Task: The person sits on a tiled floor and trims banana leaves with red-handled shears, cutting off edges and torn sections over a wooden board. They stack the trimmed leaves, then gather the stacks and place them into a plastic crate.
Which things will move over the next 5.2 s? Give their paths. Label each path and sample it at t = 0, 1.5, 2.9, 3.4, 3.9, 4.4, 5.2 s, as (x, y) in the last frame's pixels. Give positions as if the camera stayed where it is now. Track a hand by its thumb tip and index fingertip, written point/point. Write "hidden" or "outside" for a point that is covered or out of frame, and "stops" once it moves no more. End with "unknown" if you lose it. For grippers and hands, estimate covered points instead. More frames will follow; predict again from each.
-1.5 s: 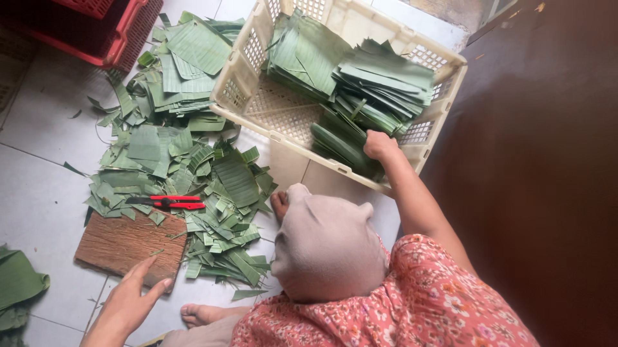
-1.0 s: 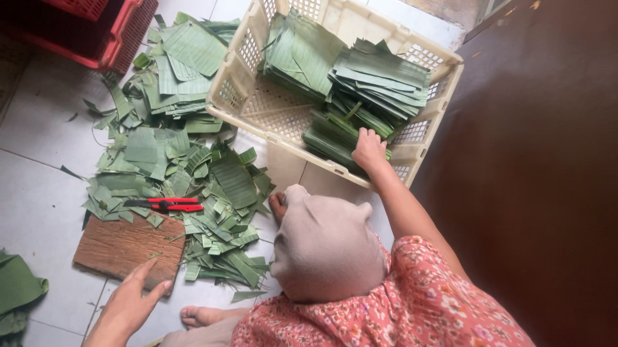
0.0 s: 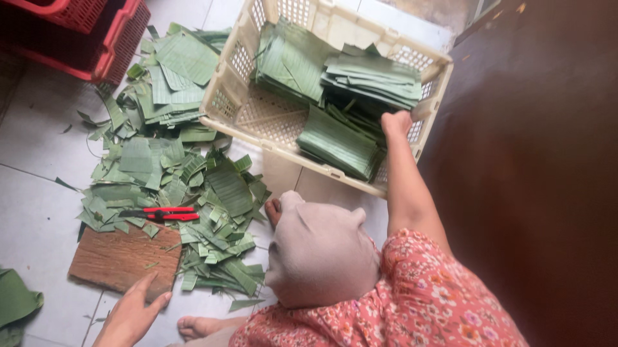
flat yellow printed card: hidden hidden (222, 307) (215, 325) outside outside outside
left hand: (167, 294)/(150, 272) (157, 307)/(133, 274) outside outside outside outside (115, 300)/(118, 302)
right hand: (383, 115)/(396, 115) (382, 158)/(365, 130) (210, 257)/(197, 257) (216, 294)/(211, 294) (218, 296)/(213, 297) (221, 273)/(213, 273) (143, 327)/(108, 302)

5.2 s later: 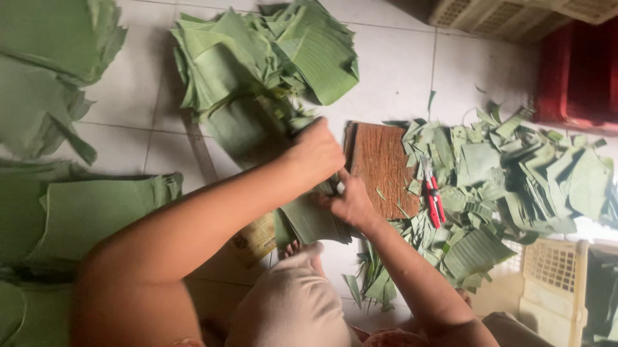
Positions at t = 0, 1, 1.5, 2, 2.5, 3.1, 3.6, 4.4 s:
large stack of long banana leaf strips: (275, 159) (313, 150) (306, 153) (315, 151) (310, 152) (314, 149) (319, 149) (306, 163)
left hand: (326, 162)/(321, 163) (276, 177)/(262, 168) (266, 165)/(240, 155) (276, 176)/(270, 181) (254, 163)/(285, 173) (273, 177)/(284, 184) (273, 180)/(283, 189) (274, 171)/(255, 164)
right hand: (311, 197)/(324, 157) (337, 207)/(331, 203) (291, 211)/(287, 200) (286, 214)/(288, 187) (276, 221)/(277, 199) (304, 214)/(307, 190) (278, 198)/(303, 181) (412, 197)/(423, 174)

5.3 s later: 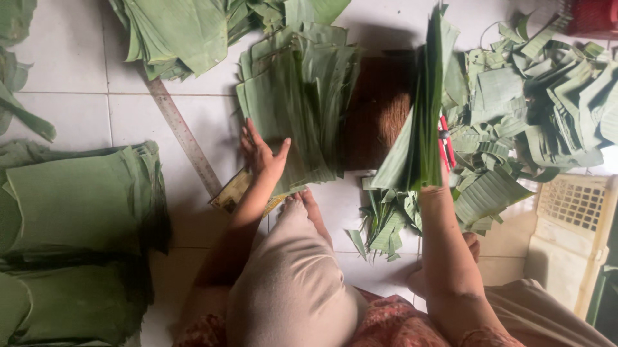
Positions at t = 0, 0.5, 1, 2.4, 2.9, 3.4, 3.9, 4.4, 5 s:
large stack of long banana leaf strips: (295, 108) (282, 116) stops
bundle of long banana leaf strips: (423, 111) (399, 81) (409, 103) (481, 97) (474, 77) (314, 108) (370, 84) (411, 108) (229, 119)
short pale banana leaf pieces: hidden hidden (334, 92) (358, 103) (352, 100) (359, 63) (336, 99) (365, 79) (364, 94)
left hand: (290, 140)/(251, 118) (348, 135)/(347, 141) (306, 107)/(304, 112) (322, 103)/(326, 99) (335, 122)/(330, 112) (335, 131)/(332, 128) (332, 122)/(331, 120) (380, 137)/(376, 116) (210, 141)/(192, 128)
right hand: (427, 141)/(416, 127) (381, 149)/(387, 119) (394, 154)/(393, 131) (412, 154)/(410, 130) (419, 136)/(425, 120) (370, 150)/(366, 121) (381, 134)/(390, 110) (391, 136)/(402, 116) (406, 100)/(411, 81)

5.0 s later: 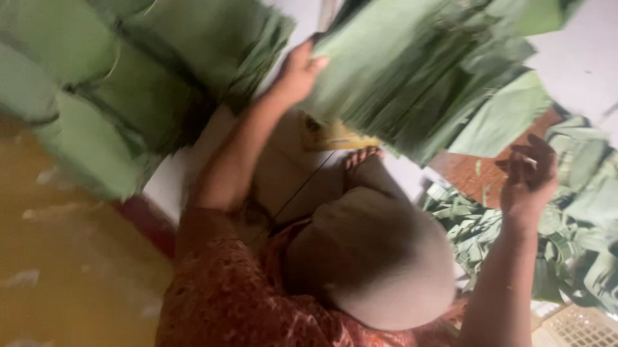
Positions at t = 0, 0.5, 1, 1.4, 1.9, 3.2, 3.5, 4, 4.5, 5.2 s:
large stack of long banana leaf strips: (449, 87) (449, 87) (424, 82) (425, 82) (421, 85) (426, 83) (433, 85) (434, 87) (430, 88) (421, 93)
bundle of long banana leaf strips: (377, 48) (253, 128) (233, 133) stops
yellow-edged banana leaf pieces: hidden hidden hidden hidden hidden hidden (473, 34) (496, 28) (456, 50) (516, 171)
left hand: (328, 60)/(322, 38) (216, 142)/(213, 131) (368, 68)/(362, 52) (375, 74)/(357, 71) (369, 87)/(352, 89) (377, 81)/(390, 91) (376, 81)/(389, 90) (380, 81)/(392, 88) (379, 81)/(390, 88) (375, 104)/(376, 105)
right hand: (514, 152)/(533, 139) (487, 149)/(486, 142) (469, 127)/(459, 116) (374, 111)/(381, 101) (384, 114)/(424, 102) (398, 117)/(403, 113) (370, 124)/(375, 105) (377, 115)/(410, 83) (381, 120)/(389, 110) (497, 203)/(526, 194)

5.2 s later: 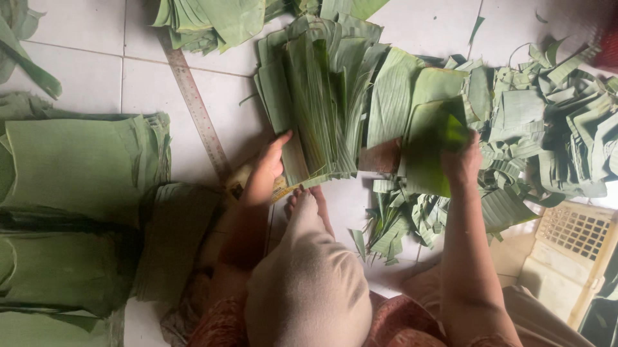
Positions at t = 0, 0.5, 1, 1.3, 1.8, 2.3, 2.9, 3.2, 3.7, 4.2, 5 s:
large stack of long banana leaf strips: (323, 96) (361, 77) stops
yellow-edged banana leaf pieces: (435, 130) (458, 136) stops
small bundle of glossy banana leaf strips: hidden (308, 107) (313, 108) (312, 115) (278, 107) (265, 107) (272, 110) (302, 108) (271, 106) (277, 122) (282, 132)
narrow banana leaf strip: hidden hidden hidden (394, 126) (427, 114) stops
short banana leaf piece: hidden hidden hidden hidden hidden hidden hidden hidden (336, 126) (314, 91) (442, 132)
left hand: (292, 127)/(295, 124) (303, 137)/(297, 132) (306, 134)/(299, 126) (312, 136)/(296, 127) (305, 144)/(311, 130) (295, 138)/(310, 133) (303, 142)/(309, 128) (300, 135)/(308, 126) (301, 134)/(319, 126) (296, 118)/(323, 104) (273, 155)/(309, 119)
right hand: (444, 148)/(461, 129) (357, 127)/(347, 124) (319, 148)/(333, 141) (394, 137)/(399, 133) (318, 173)/(319, 158) (311, 181)/(316, 150) (313, 170)/(328, 138) (311, 162)/(331, 126) (301, 185)/(307, 155) (326, 158)/(324, 133) (375, 146)/(379, 129)

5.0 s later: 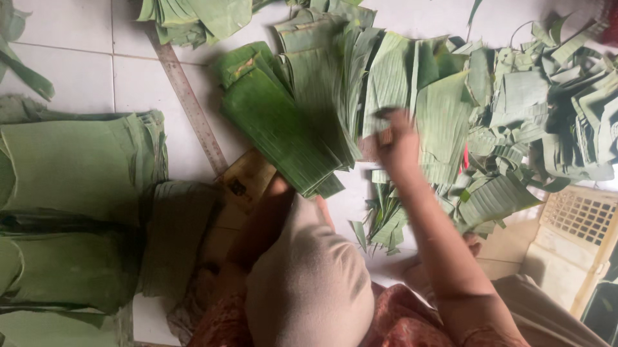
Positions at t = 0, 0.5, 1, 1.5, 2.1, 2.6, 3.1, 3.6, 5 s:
small bundle of glossy banana leaf strips: (278, 125) (266, 92) (306, 93) (265, 118) (278, 133) (280, 125) (287, 130) (286, 117) (195, 132)
long pale banana leaf piece: hidden hidden hidden hidden (315, 71) (335, 78) (391, 88) (437, 111) (437, 111)
left hand: (270, 149)/(306, 110) (328, 142)/(323, 122) (309, 131)/(323, 118) (288, 137)/(307, 126) (283, 135)/(306, 119) (292, 132)/(315, 113) (300, 134)/(335, 117) (280, 146)/(308, 111) (183, 200)/(171, 195)
right hand: (373, 136)/(377, 118) (319, 157)/(327, 124) (319, 157)/(324, 118) (291, 166)/(294, 128) (330, 132)/(330, 130) (317, 141)/(331, 107) (390, 121)/(399, 104) (292, 201)/(296, 148) (440, 76)/(437, 70)

